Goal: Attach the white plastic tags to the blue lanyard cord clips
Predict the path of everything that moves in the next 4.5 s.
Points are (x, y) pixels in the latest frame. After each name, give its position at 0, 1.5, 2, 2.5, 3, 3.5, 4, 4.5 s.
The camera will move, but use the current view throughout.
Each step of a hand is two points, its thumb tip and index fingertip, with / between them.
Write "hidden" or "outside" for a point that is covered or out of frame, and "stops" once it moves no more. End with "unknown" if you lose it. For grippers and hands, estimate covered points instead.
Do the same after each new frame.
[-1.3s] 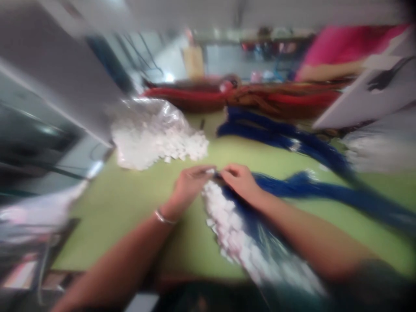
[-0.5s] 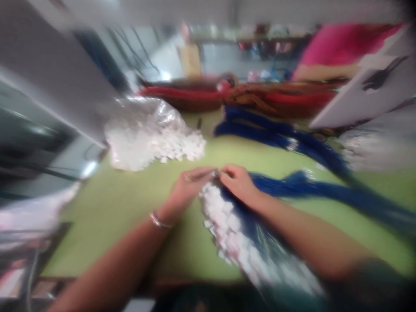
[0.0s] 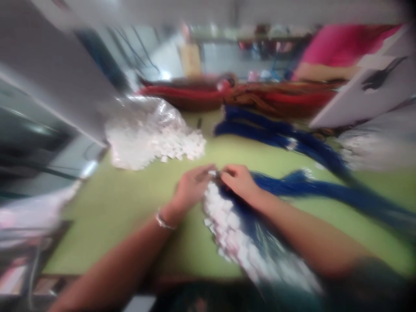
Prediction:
bunch of blue cords with metal clips: (221, 173) (219, 172) (213, 175) (222, 157) (227, 161) (227, 165) stops
small white plastic tag: hidden hidden hidden (194, 158) (214, 159) (215, 164) (214, 165) (215, 169)
left hand: (213, 175)/(214, 166) (200, 171)/(199, 178) (190, 158)/(195, 160) (200, 160)/(196, 156) (214, 160)/(216, 159) (214, 161)/(214, 166) (214, 161)/(214, 166) (217, 170)/(216, 172)
right hand: (221, 175)/(222, 182) (212, 178)/(212, 174) (211, 177)/(212, 178) (217, 161)/(220, 165) (222, 163)/(226, 167) (220, 166)/(225, 170) (220, 167)/(222, 171) (220, 169)/(223, 175)

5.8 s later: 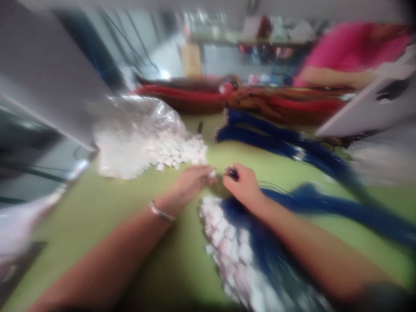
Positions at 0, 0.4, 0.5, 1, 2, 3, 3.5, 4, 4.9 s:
small white plastic tag: hidden hidden hidden hidden (199, 158) (216, 171) (218, 174) (216, 178) (212, 186)
left hand: (215, 169)/(216, 171) (218, 172)/(220, 176) (218, 173)/(219, 177) (220, 173)/(216, 177) (196, 164)/(201, 163) (216, 169)/(215, 175) (218, 169)/(216, 177) unknown
right hand: (227, 177)/(229, 180) (224, 181)/(226, 184) (224, 181)/(226, 183) (223, 180)/(226, 183) (223, 172)/(222, 173) (224, 176)/(226, 180) (223, 178)/(223, 181) (224, 177)/(224, 181) (224, 173)/(227, 175)

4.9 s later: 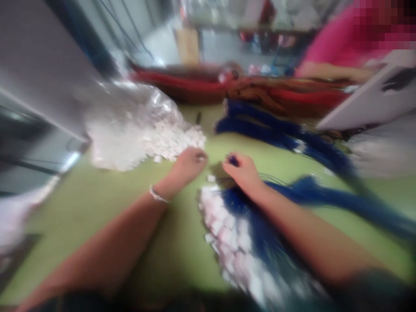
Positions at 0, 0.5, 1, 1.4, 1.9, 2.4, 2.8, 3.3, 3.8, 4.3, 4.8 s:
small white plastic tag: (203, 158) (210, 161) (218, 165) (217, 165) (211, 179) (211, 179) hidden hidden hidden hidden hidden
small white plastic tag: hidden hidden hidden hidden hidden (201, 148) (219, 165) (216, 163) (218, 163) (219, 165) (226, 183)
right hand: (224, 164)/(227, 167) (224, 163)/(226, 167) (223, 167)/(226, 172) (222, 169)/(224, 175) (223, 162)/(222, 159) (225, 164)/(227, 166) (224, 166)/(225, 167) (225, 162)/(227, 164) (223, 164)/(229, 170) (224, 164)/(227, 169) (227, 159)/(228, 162)

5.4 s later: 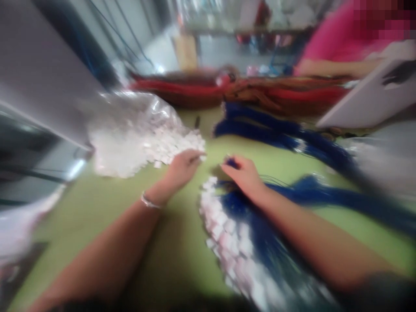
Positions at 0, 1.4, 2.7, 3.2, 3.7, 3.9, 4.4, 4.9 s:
small white plastic tag: (203, 158) (212, 167) (216, 170) (217, 168) (218, 166) (219, 167) (214, 174) (209, 182)
left hand: (202, 161)/(207, 156) (211, 166)/(211, 165) (217, 167)/(215, 169) unknown

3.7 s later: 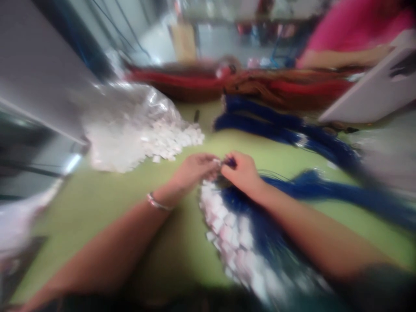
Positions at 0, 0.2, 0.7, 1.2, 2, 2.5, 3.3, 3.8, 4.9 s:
bunch of blue cords with metal clips: (230, 162) (229, 159) (233, 154) (227, 157) (228, 159) (232, 160) (228, 167) (227, 170) (229, 167)
small white plastic tag: (218, 161) (219, 163) (214, 170) (209, 178) (209, 178) hidden hidden hidden hidden
small white plastic tag: hidden hidden hidden hidden (205, 161) (209, 162) (217, 164) stops
left hand: (219, 163)/(218, 165) (218, 163)/(220, 163) (226, 196)/(228, 196) (186, 152)/(186, 149) (205, 164)/(211, 165) unknown
right hand: (224, 166)/(228, 168) (224, 163)/(228, 167) (227, 156)/(231, 161) (221, 161)/(223, 164) (223, 162)/(227, 167) (225, 164)/(228, 168) (224, 169)/(227, 173) (222, 172)/(224, 175) (224, 172)/(226, 176)

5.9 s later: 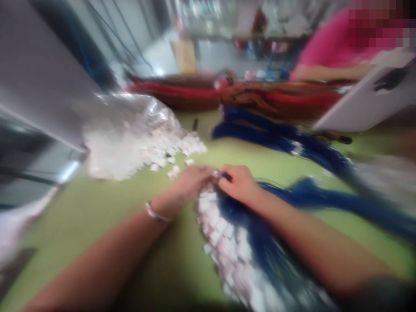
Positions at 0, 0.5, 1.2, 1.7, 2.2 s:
bunch of blue cords with metal clips: (226, 176) (227, 172) (226, 162) (230, 166) (228, 173)
small white plastic tag: (214, 171) (215, 172) (207, 180) (207, 180) hidden
right hand: (221, 178)/(221, 182) (223, 175)/(228, 182) (221, 167)/(222, 162) (221, 169)/(223, 171) (222, 176)/(222, 177)

